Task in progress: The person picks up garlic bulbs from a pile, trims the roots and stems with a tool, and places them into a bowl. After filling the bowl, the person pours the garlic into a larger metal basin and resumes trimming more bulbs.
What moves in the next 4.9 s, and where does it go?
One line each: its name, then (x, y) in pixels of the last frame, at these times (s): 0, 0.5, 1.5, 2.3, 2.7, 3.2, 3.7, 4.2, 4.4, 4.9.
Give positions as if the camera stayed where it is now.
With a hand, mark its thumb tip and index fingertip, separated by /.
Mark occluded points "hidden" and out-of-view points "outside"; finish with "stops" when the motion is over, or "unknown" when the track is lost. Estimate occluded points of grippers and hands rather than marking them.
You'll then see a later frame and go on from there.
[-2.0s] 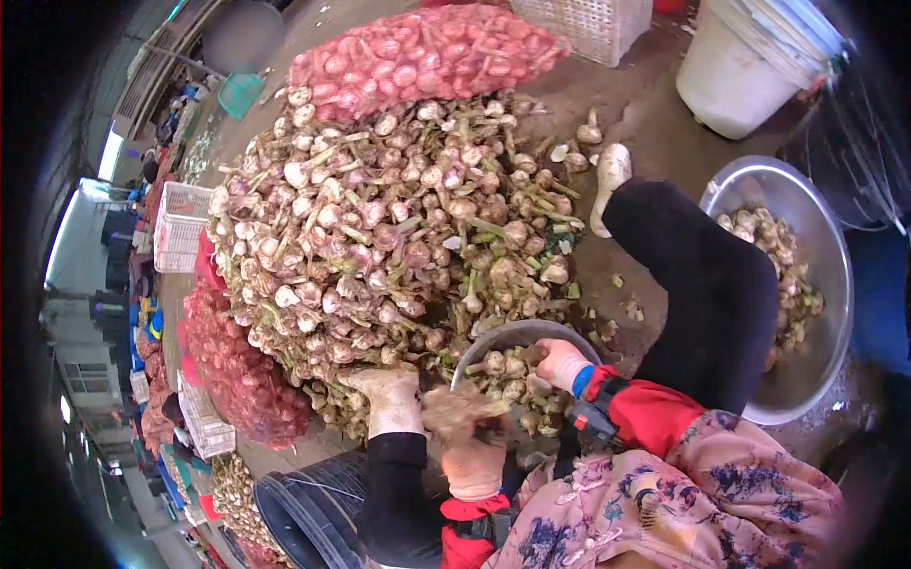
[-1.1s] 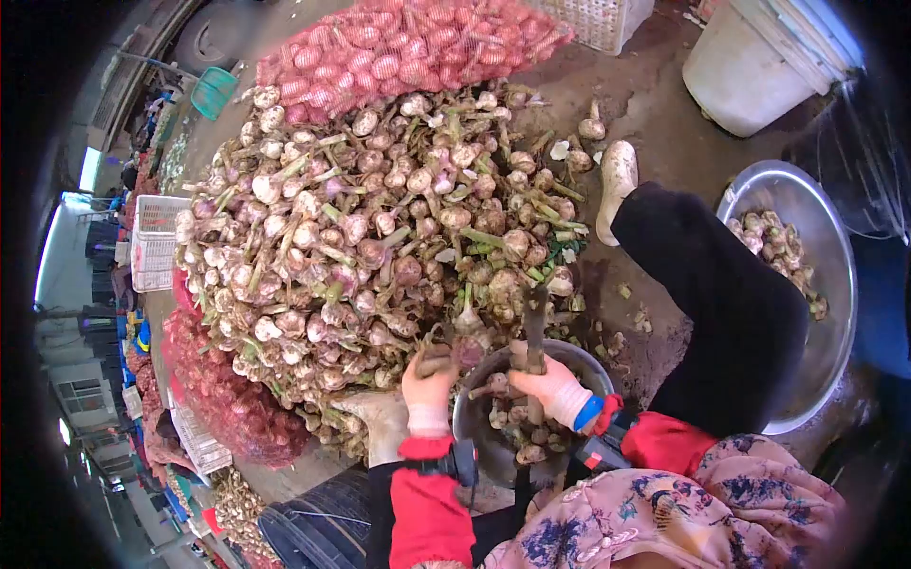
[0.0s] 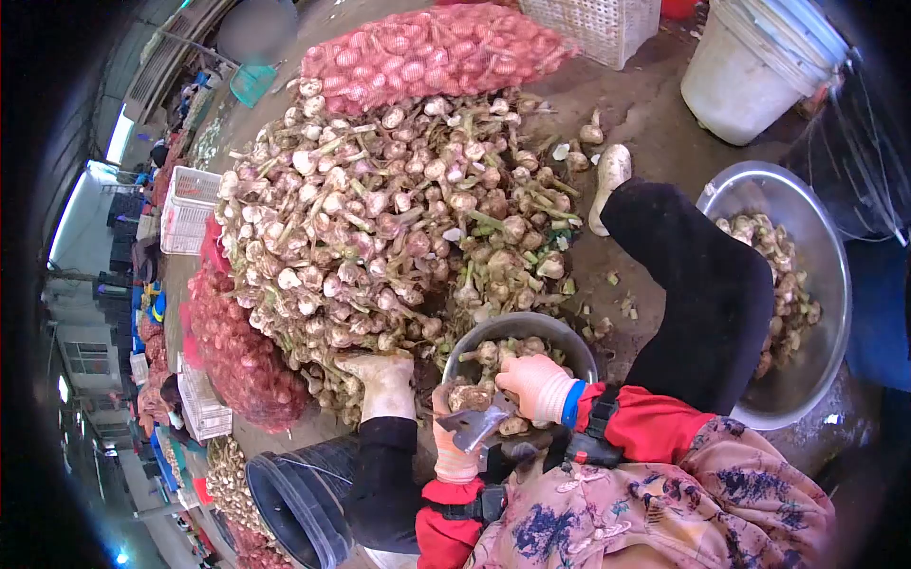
trimming knife: (484, 418) (493, 335) (527, 303) (501, 344) (462, 412) (483, 413) (484, 364) (525, 341) (516, 331) (510, 323)
garlic bulb: (467, 400) (420, 398) (472, 343) hidden hidden hidden hidden hidden hidden hidden
garlic bulb: hidden hidden hidden (427, 334) (458, 385) (471, 395) (400, 392) (453, 389) hidden hidden
left hand: (502, 416)/(461, 384) (425, 405)/(410, 381) (453, 353)/(443, 334) (435, 347)/(417, 319) (483, 402)/(443, 373) (488, 402)/(468, 381) (417, 394)/(408, 376) (456, 395)/(462, 372) (442, 364)/(433, 352) (434, 326)/(430, 322)
right hand: (520, 399)/(510, 389) (517, 353)/(511, 339) (512, 343)/(512, 334) (499, 355)/(497, 340) (508, 400)/(497, 388) (516, 396)/(504, 385) (507, 373)/(500, 361) (522, 360)/(524, 346) (510, 347)/(517, 329) (501, 353)/(507, 338)

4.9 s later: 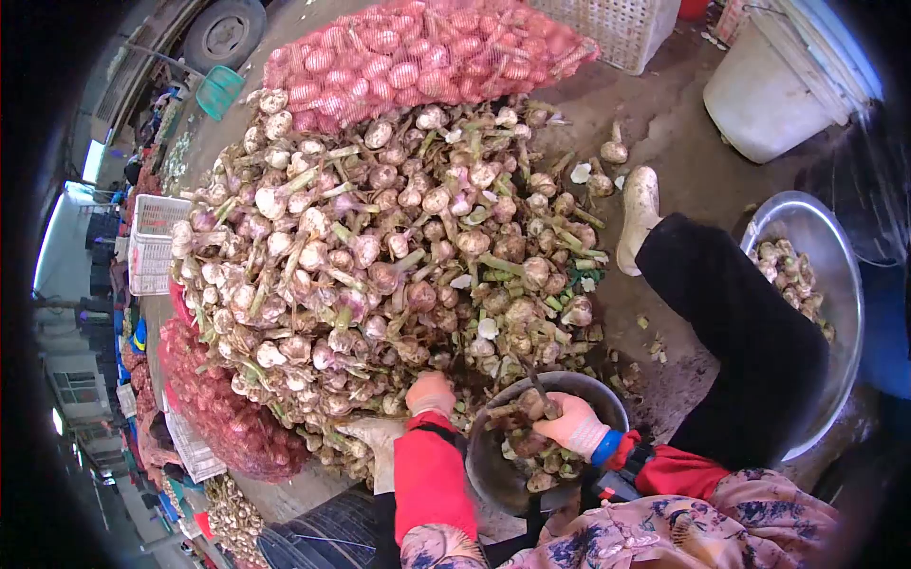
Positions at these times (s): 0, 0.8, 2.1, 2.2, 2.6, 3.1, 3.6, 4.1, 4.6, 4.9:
trimming knife: (539, 388) (506, 510) (554, 407) (551, 404) (534, 406) (557, 453) (528, 524) (541, 422) (522, 448) (575, 365)
garlic bulb: hidden (498, 492) (527, 455) (538, 451) hidden hidden hidden hidden hidden hidden
garlic bulb: hidden hidden hidden hidden hidden (513, 465) (526, 508) (508, 522) (501, 502) hidden
left hand: (446, 386)/(439, 379) (527, 505)/(487, 476) (488, 464)/(464, 442) (458, 423)/(435, 407) (448, 366)/(443, 357) (541, 478)/(515, 444) (557, 511)/(521, 493) (523, 525)/(489, 509) (498, 510)/(500, 486) (498, 435)/(476, 414)
right hand: (534, 426)/(537, 403) (555, 490)/(545, 482) (555, 427)/(552, 403) (548, 427)/(548, 401) (534, 425)/(526, 406) (544, 475)/(533, 455) (577, 498)/(562, 490) (567, 430)/(561, 411) (554, 455)/(539, 440) (559, 409)/(556, 396)

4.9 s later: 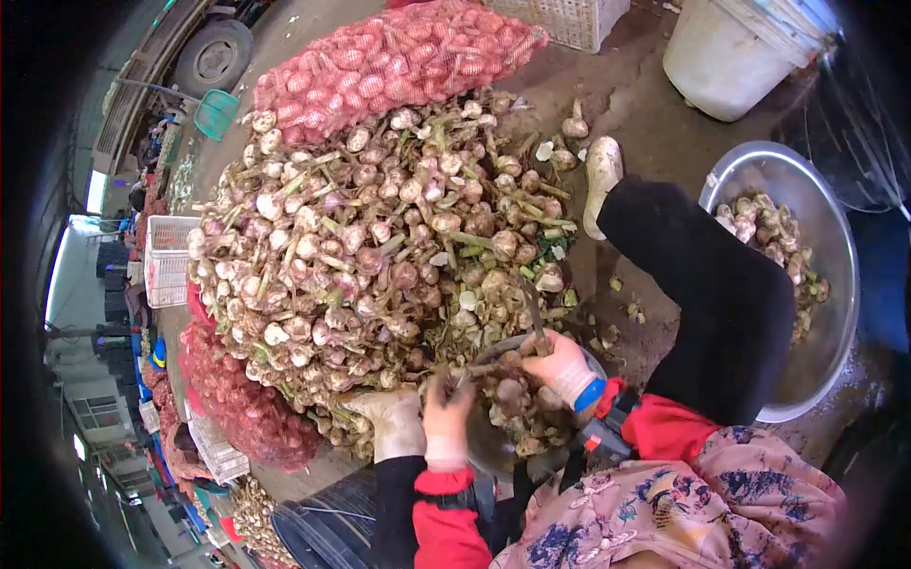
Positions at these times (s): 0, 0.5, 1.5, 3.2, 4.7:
trimming knife: (537, 321) (521, 348) (498, 431) (520, 362) (488, 475)
garlic bulb: hidden hidden (466, 436) (492, 362) hidden
left hand: (468, 389)/(450, 372) (486, 336)/(466, 328) (491, 443)/(450, 418) (407, 348)/(406, 342) (509, 473)/(471, 447)
right hand: (525, 364)/(522, 352) (508, 367)/(507, 355) (527, 427)/(512, 411) (508, 378)/(510, 367) (537, 451)/(520, 443)

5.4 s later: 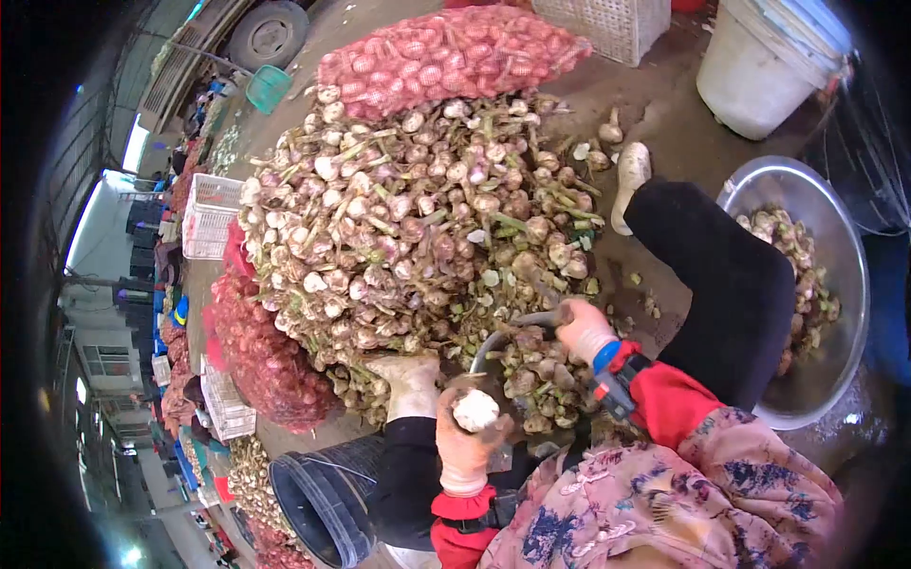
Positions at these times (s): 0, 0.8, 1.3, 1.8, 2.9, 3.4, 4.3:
trimming knife: (548, 296) (547, 322) (531, 322) (542, 300) (503, 422) (520, 356) (535, 324)
garlic bulb: (475, 410) (515, 370) hidden hidden hidden hidden hidden
garlic bulb: hidden hidden hidden (496, 328) (492, 401) (450, 389) (523, 371)
left hand: (504, 420)/(461, 386) (488, 375)/(483, 362) (452, 298)/(410, 304) (491, 332)/(489, 323) (516, 409)/(491, 386) (469, 397)/(446, 376) (465, 324)/(443, 313)
right hand: (557, 330)/(556, 323) (539, 346)/(540, 332) (519, 353)/(525, 340) (513, 335)/(514, 312) (539, 401)/(527, 389) (531, 365)/(527, 354) (523, 349)/(526, 338)

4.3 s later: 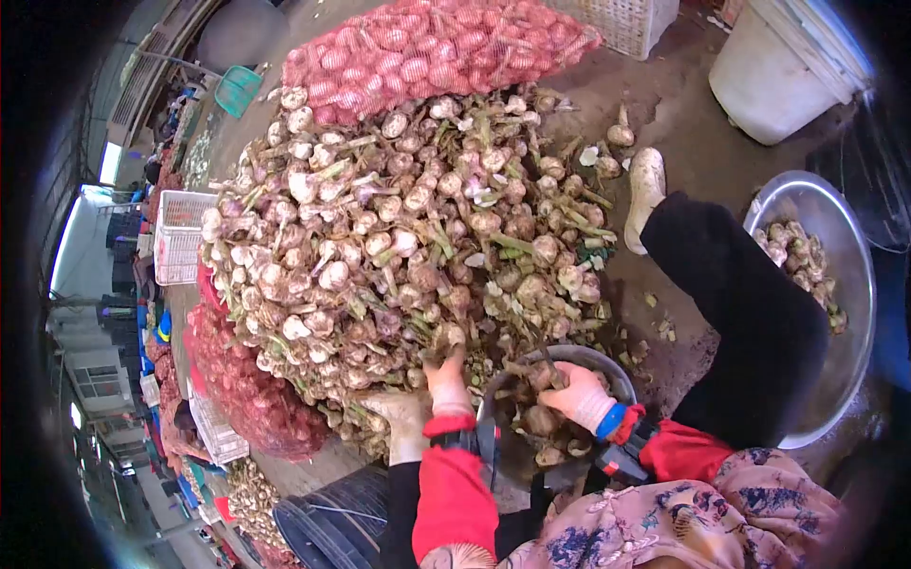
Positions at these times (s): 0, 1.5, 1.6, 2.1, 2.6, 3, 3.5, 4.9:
trimming knife: (551, 367) (530, 490) (532, 489) (548, 426) (564, 386) (561, 365) (548, 357) (557, 345)
large garlic bulb: (448, 339) (521, 473) (516, 472) (439, 465) (455, 455) (522, 448) stops
left hand: (469, 363)/(443, 350) (544, 489)/(515, 455) (535, 490)/(516, 461) (465, 494)/(444, 459) (485, 490)/(471, 450) (449, 367)/(437, 352) (444, 348)/(444, 334) (391, 281)/(382, 277)
right hand: (540, 396)/(541, 382) (571, 457)/(558, 448) (568, 456)/(555, 445) (560, 428)/(555, 418) (565, 406)/(559, 384) (550, 390)/(551, 369) (538, 396)/(539, 378) (540, 391)/(539, 380)

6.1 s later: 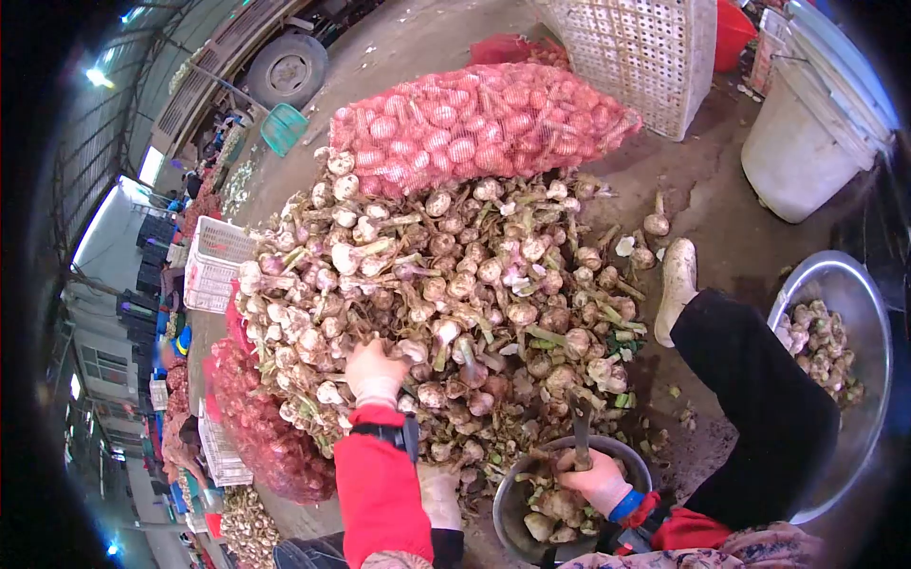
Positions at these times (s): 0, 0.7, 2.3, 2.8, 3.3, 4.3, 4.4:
small garlic bulb with dry stem: hidden hidden (408, 319) outside hidden hidden hidden
left hand: (399, 363)/(381, 352) outside (412, 325)/(406, 313) outside outside (448, 388)/(435, 379) (429, 400)/(410, 390)

